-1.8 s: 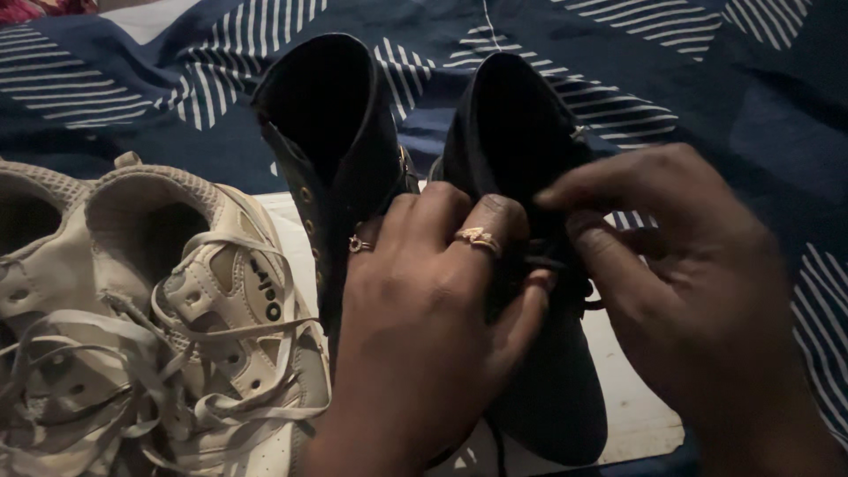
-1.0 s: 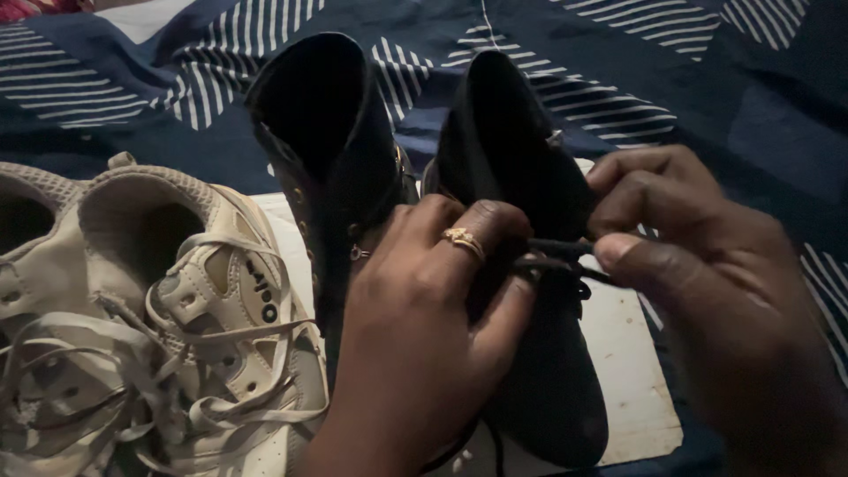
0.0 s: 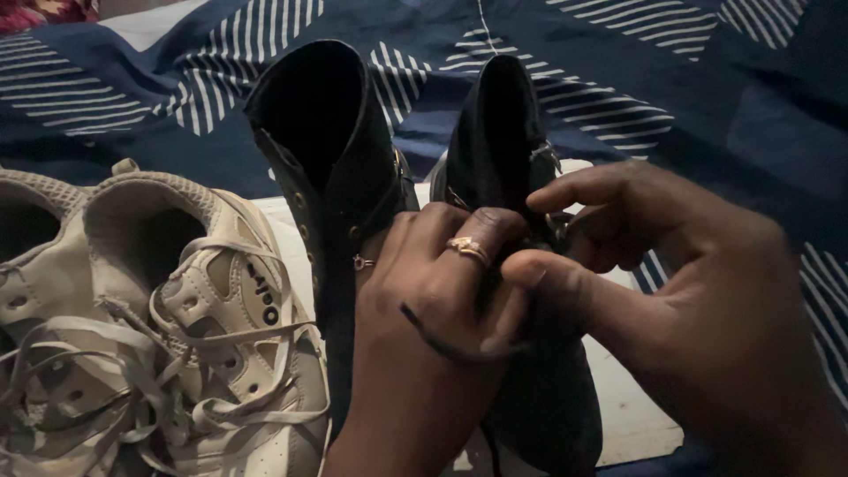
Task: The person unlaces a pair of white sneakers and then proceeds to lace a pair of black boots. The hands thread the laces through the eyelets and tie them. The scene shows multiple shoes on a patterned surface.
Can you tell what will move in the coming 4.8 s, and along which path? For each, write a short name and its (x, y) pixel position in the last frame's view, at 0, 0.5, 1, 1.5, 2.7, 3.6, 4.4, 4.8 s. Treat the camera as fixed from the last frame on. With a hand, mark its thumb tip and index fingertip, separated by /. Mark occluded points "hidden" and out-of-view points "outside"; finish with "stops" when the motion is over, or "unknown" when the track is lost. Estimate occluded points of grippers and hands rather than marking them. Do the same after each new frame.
black boot lace: (510, 325) (611, 232) (586, 257) (567, 261) (432, 229) (570, 271) (554, 264) (557, 266)
left hand: (524, 265)/(508, 225) (518, 256)/(510, 233) (535, 290)/(516, 240) (533, 277)/(534, 246) (400, 208)/(366, 233) (562, 278)/(545, 191) (545, 287)/(523, 238) (529, 283)/(526, 233)
right hand: (529, 271)/(549, 215) (643, 229)/(646, 189) (640, 204)/(655, 188) (588, 200)/(613, 164) (574, 209)/(562, 150) (575, 246)/(574, 211) (559, 284)/(561, 255) (563, 282)/(558, 250)

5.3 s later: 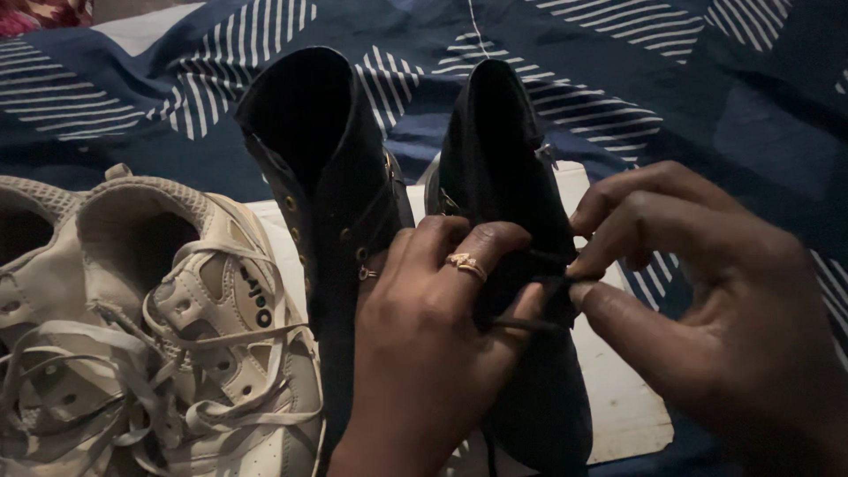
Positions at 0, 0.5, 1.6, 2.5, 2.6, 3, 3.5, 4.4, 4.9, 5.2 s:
black ankle boot: (517, 261) (517, 260) (512, 258) (511, 259) (510, 259) (509, 258) (508, 257) (506, 260) (497, 257) (497, 257)
black boot lace: (554, 272) (572, 271) (522, 249) (517, 225) (483, 207) (509, 266) (464, 278) (519, 264) (533, 262) (539, 253)
left hand: (539, 294)/(515, 238) (524, 284)/(522, 242) (546, 286)/(492, 236) (478, 223)/(468, 226) (434, 212)/(456, 222) (513, 275)/(453, 160) (418, 256)/(441, 256) (490, 286)/(489, 252) (501, 287)/(493, 245) (490, 284)/(492, 252)
right hand: (592, 298)/(591, 279) (602, 249)/(596, 200) (575, 182)/(557, 204) (578, 183)/(558, 206) (578, 184)/(559, 203) (576, 182)/(558, 204) (575, 178)/(557, 199) (522, 296)/(521, 243) (507, 295)/(519, 266) (543, 250)/(563, 228)

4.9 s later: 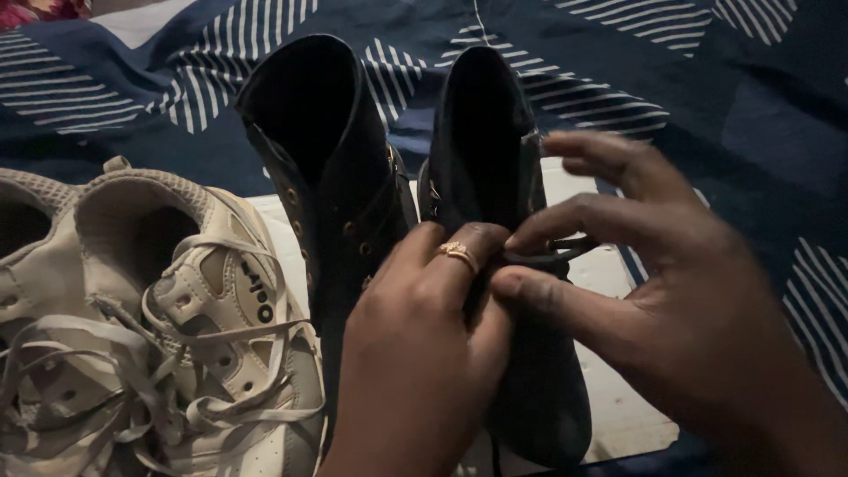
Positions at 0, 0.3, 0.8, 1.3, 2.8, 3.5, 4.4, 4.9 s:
black boot lace: (541, 257) (547, 247) (570, 237) (581, 219) (565, 277) (456, 248) (330, 289) (394, 355)
left hand: (507, 282)/(499, 240) (497, 279)/(498, 247) (502, 276)/(501, 246) (508, 276)/(507, 245) (530, 297)/(519, 287) (402, 239)/(366, 202) (9, 308)/(98, 214) (503, 290)/(439, 177)
right hand: (514, 290)/(526, 260) (552, 244)/(571, 222) (577, 242)/(603, 204) (603, 221)/(614, 183) (618, 186)/(594, 213) (609, 178)/(583, 211) (611, 182)/(579, 212) (601, 209)/(601, 186)

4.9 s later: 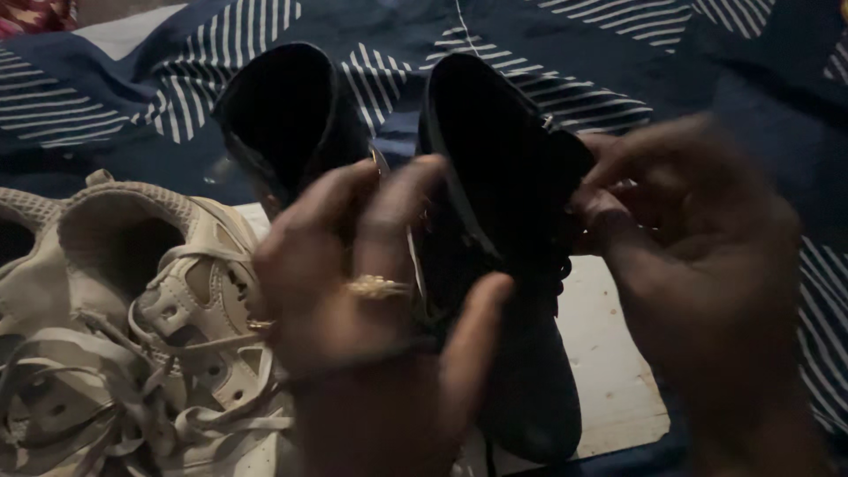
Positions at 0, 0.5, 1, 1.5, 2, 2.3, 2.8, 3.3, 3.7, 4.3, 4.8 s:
black ankle boot: (504, 254) (508, 241) (488, 243) (488, 237) (492, 232) (484, 236) (480, 235) (478, 239) (498, 240) stops
black boot lace: (384, 355) (443, 308) (519, 250) (491, 258) (471, 265) (480, 289) (501, 290) (541, 291) (577, 275) (458, 320) (476, 301)
left hand: (493, 287)/(424, 176) (498, 270)/(473, 216) (491, 284)/(480, 251) (486, 275)/(484, 245) (478, 278)/(476, 235) (477, 287)/(469, 238) (480, 283)/(473, 249) (481, 275)/(476, 247) (528, 310)/(514, 255) (506, 314)/(511, 290) (474, 315)/(482, 303)
right hand: (588, 204)/(587, 181) (532, 262)/(528, 244) (608, 216)/(643, 238) (541, 239)/(540, 218) (511, 251)/(499, 235) (489, 281)/(479, 255) (488, 278)/(493, 261) (495, 255)/(501, 236) (605, 245)/(597, 187) (537, 256)/(558, 246) (525, 290)/(497, 246)

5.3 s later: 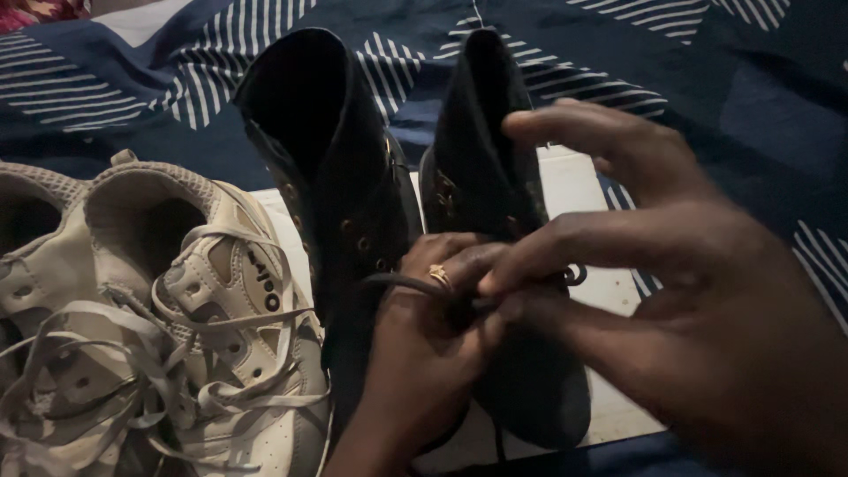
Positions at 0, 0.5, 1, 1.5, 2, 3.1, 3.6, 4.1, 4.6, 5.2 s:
black ankle boot: (504, 233) (506, 235) (503, 238) (494, 211) (504, 225) (508, 240) (508, 240) (507, 240) (505, 239) (502, 235)
black boot lace: (470, 297) (448, 284) (449, 309) (414, 332) (418, 265) (459, 316) (466, 347) (464, 349) (466, 340) (480, 283)
left hand: (513, 311)/(509, 263) (475, 290)/(480, 255) (487, 292)/(495, 275) (491, 307)/(503, 287) (440, 281)/(451, 246) (518, 293)/(489, 199) (467, 300)/(500, 231) (466, 298)/(502, 232) (470, 290)/(490, 230) (470, 297)/(485, 229)
right hand: (527, 317)/(525, 290) (527, 286)/(517, 265) (513, 314)/(500, 238) (469, 326)/(459, 294) (489, 273)/(489, 255) (562, 303)/(560, 284) (509, 281)/(510, 255) (517, 295)/(527, 287) (543, 267)/(541, 261) (509, 284)/(522, 275)

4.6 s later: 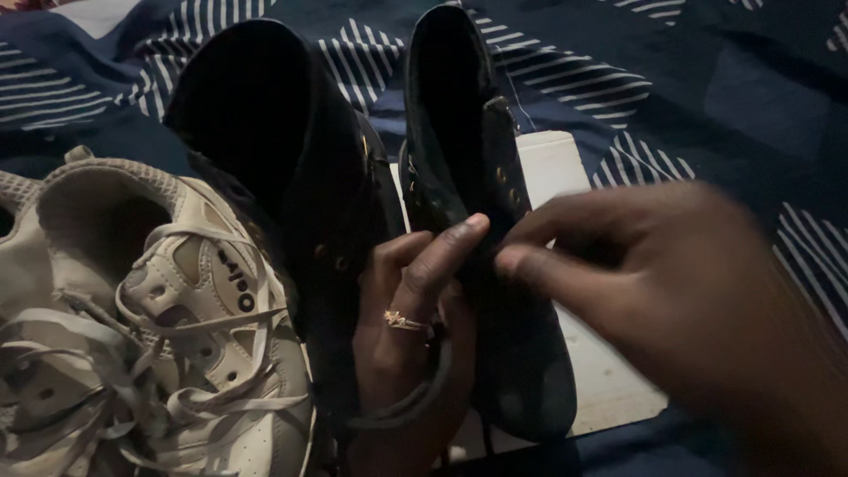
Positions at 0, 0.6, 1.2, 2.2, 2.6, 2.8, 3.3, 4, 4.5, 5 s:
black boot lace: (450, 338) (465, 278) (493, 259) (497, 260) (500, 278) (504, 265) (517, 257) (577, 201) (521, 281) (518, 283)
right hand: (528, 259)/(527, 253) (494, 278)/(509, 268) (507, 289)/(514, 257) (487, 279)/(493, 244) (490, 300)/(499, 270) (505, 267)/(522, 261) (490, 279)/(499, 257) (597, 204)/(605, 188) (505, 308)/(511, 274) (532, 274)/(544, 288)

